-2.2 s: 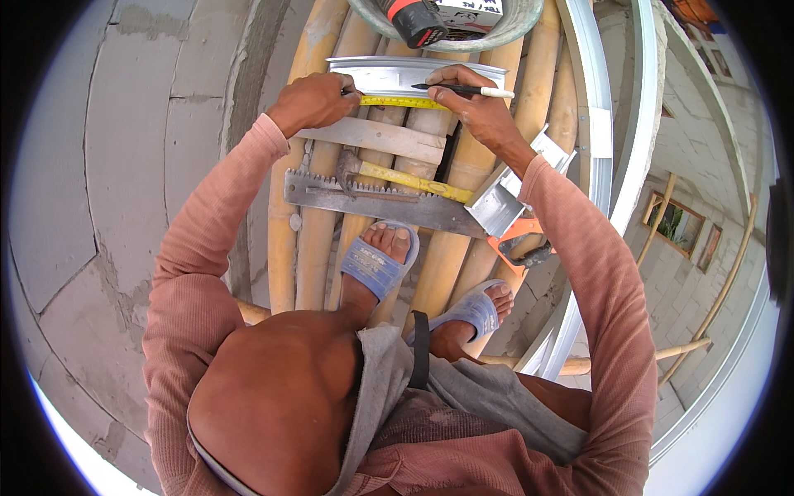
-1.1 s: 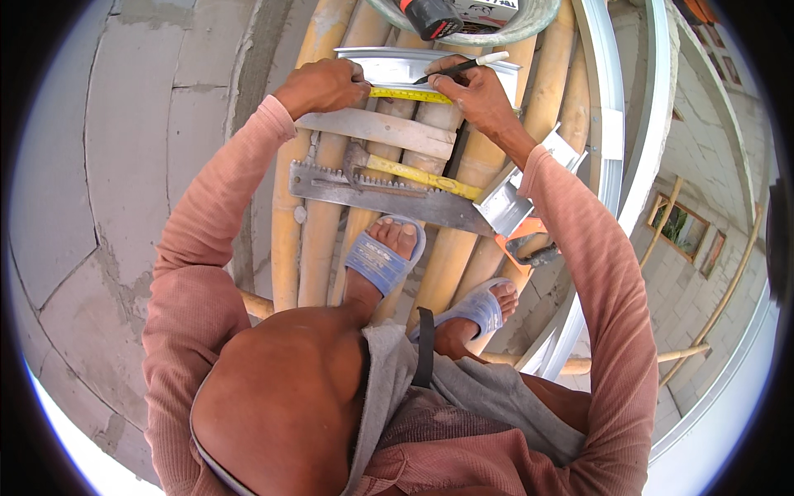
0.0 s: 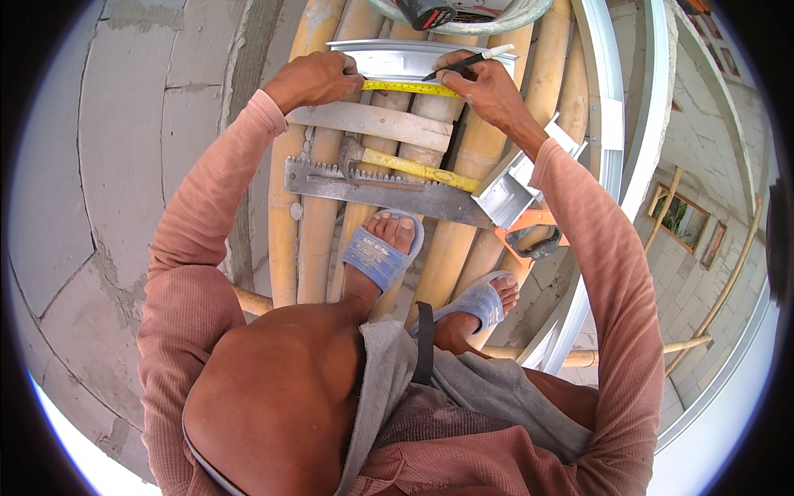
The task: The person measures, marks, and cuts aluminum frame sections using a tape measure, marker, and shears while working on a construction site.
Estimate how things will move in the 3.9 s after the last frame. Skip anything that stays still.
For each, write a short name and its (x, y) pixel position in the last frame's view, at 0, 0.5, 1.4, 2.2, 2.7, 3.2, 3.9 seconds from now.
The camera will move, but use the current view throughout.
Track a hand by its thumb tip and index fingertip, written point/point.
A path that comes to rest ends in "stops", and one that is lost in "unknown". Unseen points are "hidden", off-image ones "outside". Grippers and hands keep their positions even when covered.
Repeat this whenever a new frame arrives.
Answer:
yellow and black tape measure: (376, 84) (377, 85) (376, 85) (385, 81) (384, 49) (380, 49) (375, 49)
black marker with white cap: (468, 62) (467, 71) (461, 62) (558, 65) (576, 69) (510, 60) (470, 47)
left hand: (358, 81)/(346, 76) (357, 79)/(344, 75) (354, 80)/(345, 76) (359, 76)/(350, 76) (359, 47)/(352, 44) stops
right hand: (439, 76)/(439, 69) (440, 82)/(440, 73) (433, 76)/(442, 75) (529, 55)/(521, 45) (551, 58)/(542, 49) (473, 61)/(476, 47) (434, 49)/(447, 52)

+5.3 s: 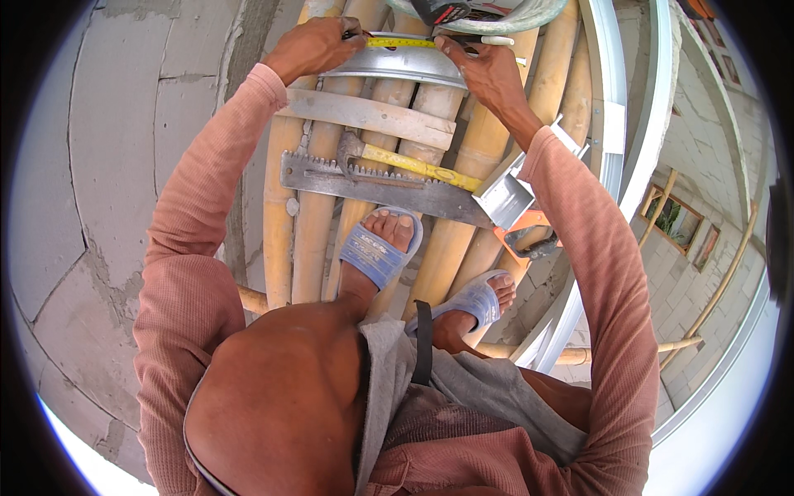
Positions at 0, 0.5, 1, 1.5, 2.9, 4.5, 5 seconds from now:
yellow and black tape measure: (378, 42) (385, 48) (367, 61) (359, 70) (421, 232) (472, 275) outside
black marker with white cap: (473, 38) (648, 349) (513, 97) (469, 50) (531, 239) (540, 208) outside
left hand: (360, 38)/(354, 30) (358, 47)/(355, 40) (339, 58)/(331, 51) (339, 68)/(333, 57) (472, 231)/(448, 216) (500, 249)/(500, 267) outside
right hand: (441, 39)/(448, 35) (612, 391)/(592, 373) (471, 100)/(465, 70) (443, 55)/(445, 44) (538, 263)/(546, 250) (517, 220)/(504, 226) outside

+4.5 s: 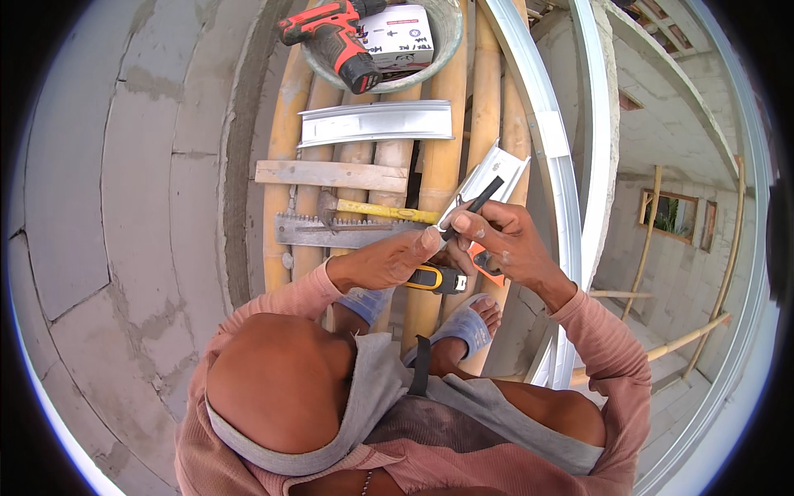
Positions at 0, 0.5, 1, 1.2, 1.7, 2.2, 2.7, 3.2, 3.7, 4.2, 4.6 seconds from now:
short aluminum channel section: (376, 122) (376, 122) (376, 122) (376, 122) (376, 122) (376, 122) (376, 122) (376, 122) (393, 122) (405, 150) (486, 195)
yellow and black tape measure: (434, 279) (400, 37) (386, 31) stops
black marker with white cap: (474, 207) (419, 53) (428, 52) stops
blue-handled metal shears: hidden hidden hidden outside outside outside (503, 65) (597, 234) (500, 296) (504, 295) (520, 279)
left hand: (431, 234)/(460, 269) (407, 13)/outside outside outside outside unknown
right hand: (457, 221)/(457, 235) (427, 28)/(451, 36) (584, 161)/(580, 167) (583, 185)/(578, 189) (593, 227)/(587, 229) (585, 215)/(580, 219) (690, 195)/(615, 128) (609, 264)/(550, 196) (483, 337)/(497, 303) (492, 352)/(486, 307) (502, 334)/(496, 298)

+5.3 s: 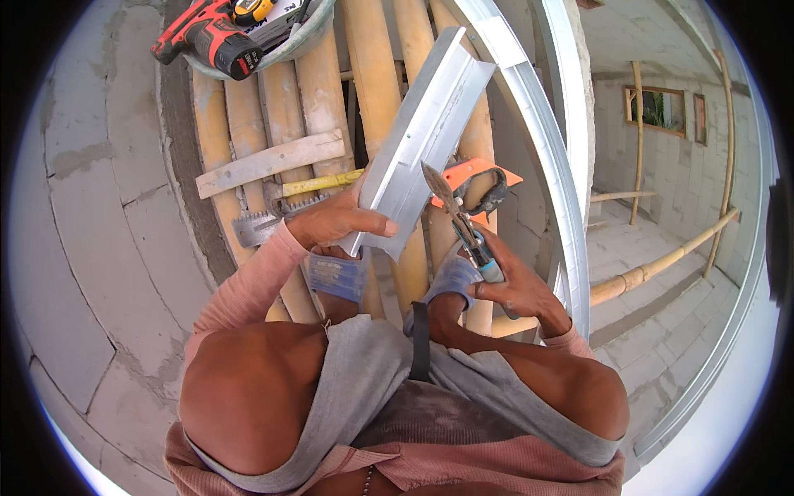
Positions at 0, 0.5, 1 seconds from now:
short aluminum channel section: (422, 139) (420, 183) (420, 183)
left hand: (392, 227)/(398, 162) (371, 245)/(399, 183) (375, 242)/(399, 187)
right hand: (473, 291)/(475, 226) (472, 300)/(478, 245) (472, 301)/(481, 249)

